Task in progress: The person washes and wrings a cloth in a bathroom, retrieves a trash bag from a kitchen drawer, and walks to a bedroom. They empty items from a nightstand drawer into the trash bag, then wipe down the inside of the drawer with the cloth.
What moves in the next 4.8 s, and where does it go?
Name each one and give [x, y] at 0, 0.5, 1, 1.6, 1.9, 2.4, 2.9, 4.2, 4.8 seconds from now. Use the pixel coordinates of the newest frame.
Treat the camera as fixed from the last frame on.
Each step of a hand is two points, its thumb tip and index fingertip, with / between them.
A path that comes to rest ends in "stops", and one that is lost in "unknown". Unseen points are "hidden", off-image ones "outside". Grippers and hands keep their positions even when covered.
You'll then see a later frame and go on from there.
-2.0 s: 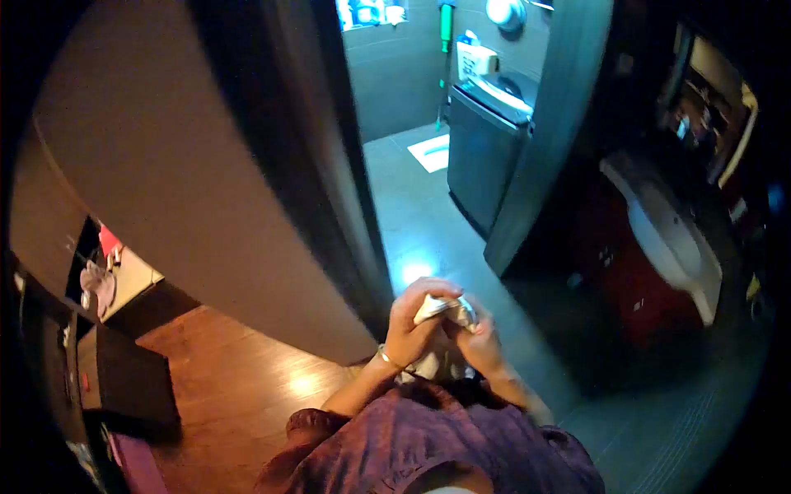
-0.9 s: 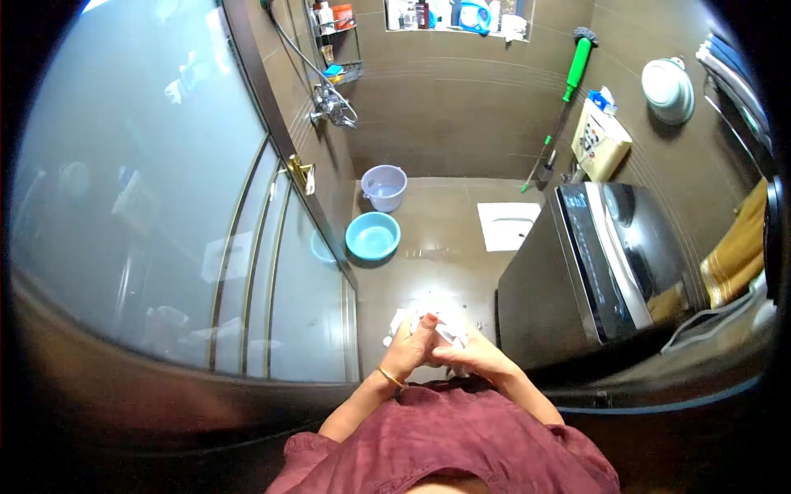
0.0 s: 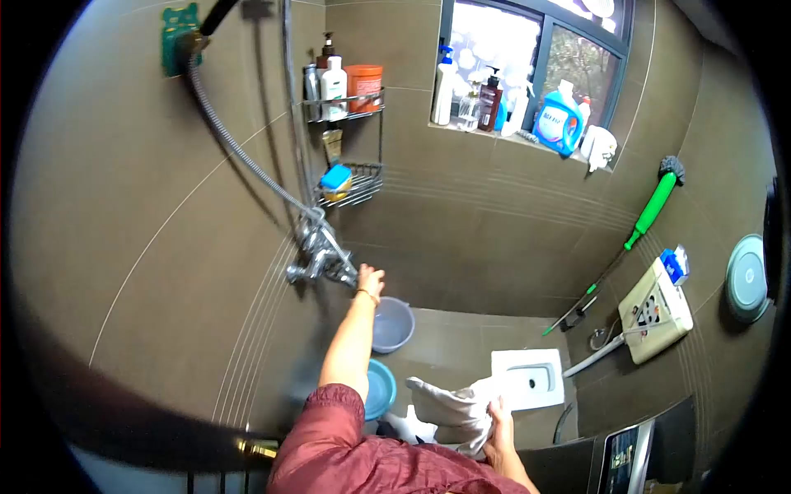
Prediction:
white cloth: [457, 414] [467, 386] [447, 364] [540, 369] [520, 370] [410, 336] [360, 352] [364, 361] [367, 347]
lavender plastic bucket: [391, 325] [391, 325] [391, 325] [391, 325] [391, 325] [391, 325] [386, 319] [467, 329] [467, 329]
blue plastic basin: [374, 389] [374, 389] [374, 389] [374, 389] [374, 389] [374, 389] [374, 389] [376, 378] [386, 343]
left hand: [383, 271]/[362, 261] [367, 264]/[359, 258] [328, 344]/[330, 339] [355, 385]/[345, 380] [362, 383]/[349, 380] [397, 364]/[367, 334] [346, 351]/[343, 349] [356, 364]/[351, 359] [372, 350]/[367, 345]
right hand: [493, 403]/[493, 394] [481, 366]/[482, 362] [504, 347]/[504, 343] [555, 356]/[548, 352] [533, 353]/[527, 351] [408, 336]/[403, 338] [404, 339]/[405, 341] [403, 394]/[405, 396] [396, 344]/[402, 338]

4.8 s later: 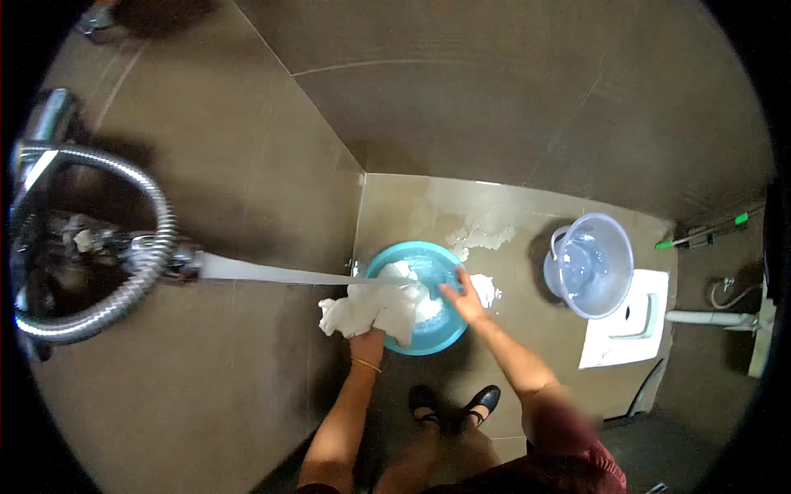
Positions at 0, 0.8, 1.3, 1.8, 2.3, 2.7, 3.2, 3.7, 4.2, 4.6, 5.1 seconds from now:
white cloth: [374, 309] [387, 226] [360, 230] [305, 239] [311, 287] [311, 281] [361, 262] [299, 280] [302, 298] [300, 287] [317, 284]
blue plastic basin: [417, 298] [150, 366] stops
left hand: [385, 318]/[375, 304] [302, 316]/[291, 284] [311, 238]/[310, 213] [287, 138]/[288, 149] [311, 258]/[310, 234] [307, 267]/[302, 246] [352, 305]/[326, 255] [322, 258]/[312, 244] [302, 232]/[305, 219] [297, 223]/[295, 208] [355, 307]/[344, 288]
right hand: [441, 289]/[455, 267] [318, 231]/[329, 227] [334, 247]/[347, 242] [218, 270]/[238, 238] [283, 251]/[291, 238] [292, 283]/[279, 262] [334, 209]/[315, 212] [304, 185]/[291, 204] [268, 206]/[260, 242] [270, 189]/[255, 228] [319, 185]/[307, 212]

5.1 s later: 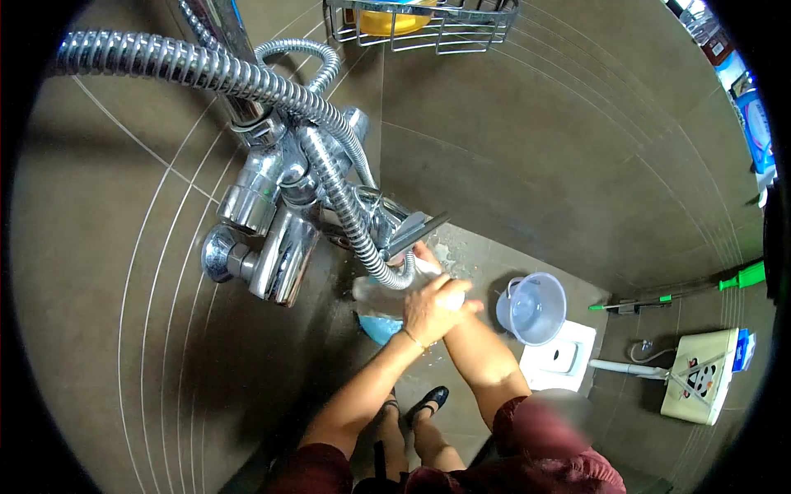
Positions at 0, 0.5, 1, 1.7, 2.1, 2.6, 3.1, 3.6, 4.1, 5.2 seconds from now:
white cloth: [420, 284] [414, 270] [425, 256] [456, 282] [443, 258] [442, 258] [432, 269] [438, 241] [410, 277] [418, 277]
left hand: [460, 296]/[457, 288] [430, 252]/[424, 256] [458, 273]/[446, 262] [469, 291]/[467, 284] [436, 256]/[425, 232] [409, 259]/[422, 253] [411, 255]/[413, 241] [450, 284]/[416, 251] [350, 276]/[345, 271] [396, 263]/[411, 258]
right hand: [416, 227]/[403, 240] [428, 233]/[419, 249] [438, 225]/[422, 236] [407, 295]/[408, 265] [438, 246]/[427, 246] [486, 223]/[469, 227] [443, 268]/[420, 261] [421, 254]/[407, 248] [440, 243]/[424, 241] [427, 287]/[422, 267]

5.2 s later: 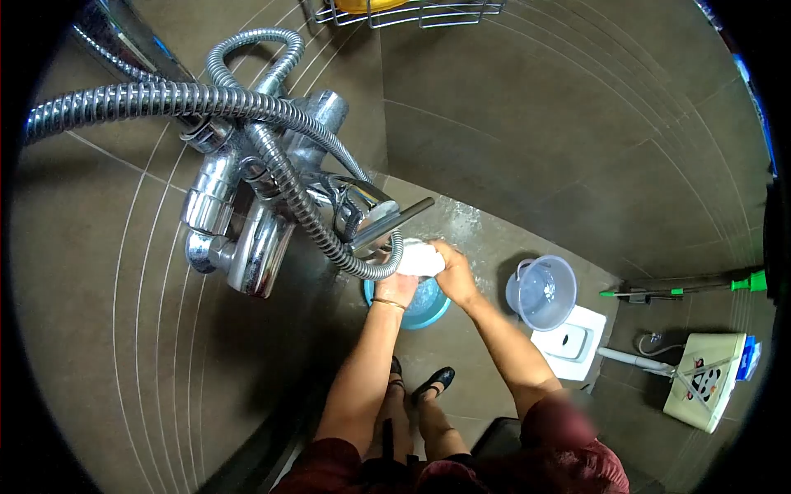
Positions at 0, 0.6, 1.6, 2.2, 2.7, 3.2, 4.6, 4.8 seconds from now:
white cloth: [417, 259] [413, 303] [408, 279] [392, 247] [420, 270] [428, 271] [449, 270] [505, 285]
left hand: [394, 245]/[410, 240] [386, 252]/[431, 256] [390, 286]/[417, 279] [388, 278]/[367, 245] [371, 237]/[399, 229] [440, 273]/[427, 255] [423, 199]/[420, 169] [457, 241]/[452, 202]
right hand: [426, 270]/[421, 249] [431, 356]/[413, 336] [417, 222]/[400, 208] [384, 231]/[390, 219] [441, 272]/[442, 250] [429, 243]/[420, 246] [449, 271]/[465, 249] [501, 300]/[512, 264]

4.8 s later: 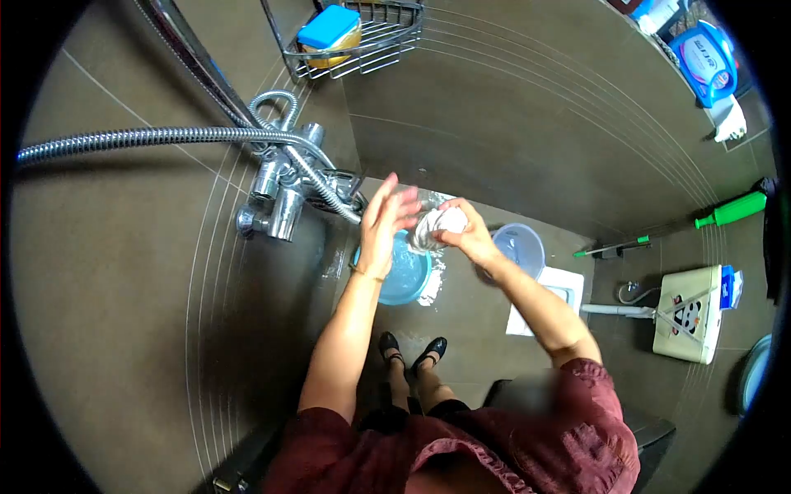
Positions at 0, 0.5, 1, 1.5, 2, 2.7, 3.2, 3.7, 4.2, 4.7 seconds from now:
white cloth: [439, 226] [443, 254] [410, 260] [448, 137] [472, 171] [436, 259] [397, 443] outside outside hidden
left hand: [393, 196]/[393, 178] [403, 231]/[461, 251] [358, 226]/[425, 191] [473, 171]/[468, 79] [518, 287]/[537, 296] [491, 330]/[497, 320] [418, 477]/[398, 472] outside outside outside
right hand: [438, 236]/[442, 212] [444, 327]/[421, 332] [439, 376]/[442, 361] [491, 87]/[465, 82] [398, 88]/[403, 109] [360, 172]/[378, 185] [372, 398]/[367, 412] outside outside unknown

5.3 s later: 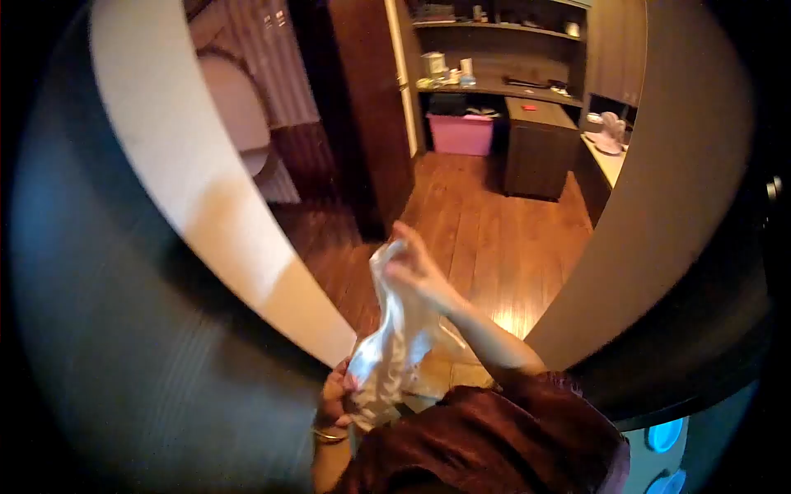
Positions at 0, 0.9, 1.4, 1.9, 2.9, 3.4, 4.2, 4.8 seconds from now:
white cloth: [393, 333] [336, 162] [282, 161] [258, 188] [104, 282] [126, 392] hidden hidden
left hand: [352, 376]/[366, 355] [325, 163]/[328, 162] [277, 170]/[279, 172] [246, 187]/[242, 189] [91, 308]/[86, 318] [118, 393]/[121, 402] unknown
right hand: [391, 269]/[398, 226] [337, 152]/[327, 173] [282, 165]/[280, 169] [261, 184]/[260, 190] [105, 254]/[102, 256] [116, 393]/[119, 398] unknown

